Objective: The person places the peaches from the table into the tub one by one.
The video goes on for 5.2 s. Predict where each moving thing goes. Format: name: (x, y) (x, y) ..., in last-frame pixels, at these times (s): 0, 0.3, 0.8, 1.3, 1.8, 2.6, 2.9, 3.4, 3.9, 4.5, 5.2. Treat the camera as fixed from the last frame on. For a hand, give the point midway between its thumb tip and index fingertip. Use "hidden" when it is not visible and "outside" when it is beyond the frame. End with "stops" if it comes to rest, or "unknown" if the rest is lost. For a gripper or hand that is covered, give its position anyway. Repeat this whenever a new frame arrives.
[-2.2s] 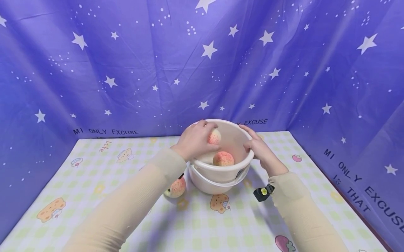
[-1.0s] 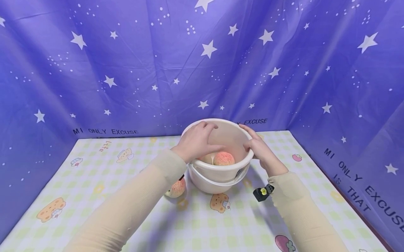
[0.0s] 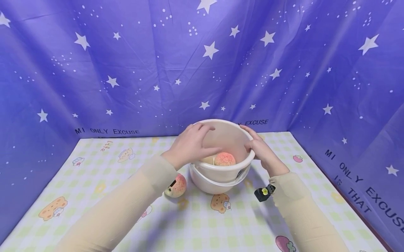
left hand: (223, 139) (219, 139) (209, 138) (202, 143) (195, 149) (189, 159) (190, 163) (190, 168) (189, 174) (190, 178) (191, 182)

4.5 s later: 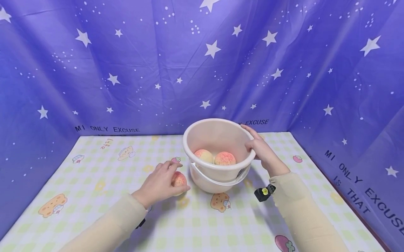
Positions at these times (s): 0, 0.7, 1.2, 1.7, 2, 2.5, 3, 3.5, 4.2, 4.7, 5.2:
pink and yellow peach: (177, 183) (178, 182) (178, 183) (178, 183) (178, 182) (178, 182) (179, 182) (178, 182) (177, 182) (176, 179) (176, 173)
left hand: (190, 177) (192, 181) (191, 183) (191, 185) (190, 185) (190, 184) (190, 183) (190, 184) (189, 183) (189, 179) (187, 172)

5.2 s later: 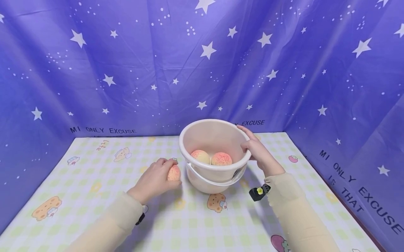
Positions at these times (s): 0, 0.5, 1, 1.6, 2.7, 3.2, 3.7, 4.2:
pink and yellow peach: (172, 174) (169, 169) (167, 165) (167, 158) (167, 146) (171, 141) (174, 137) (180, 135)
left hand: (183, 172) (181, 169) (180, 165) (179, 158) (180, 145) (183, 140) (187, 137) (192, 134)

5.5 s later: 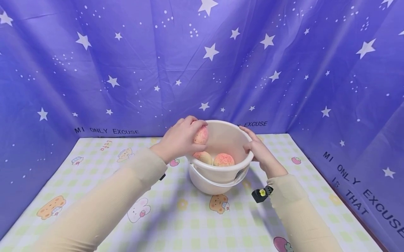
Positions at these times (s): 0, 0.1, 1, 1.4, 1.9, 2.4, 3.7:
pink and yellow peach: (199, 135) (201, 135) (209, 137) (211, 138) (214, 139) (216, 140) (218, 144)
left hand: (211, 135) (213, 136) (222, 138) (224, 139) (226, 139) (228, 140) (231, 142)

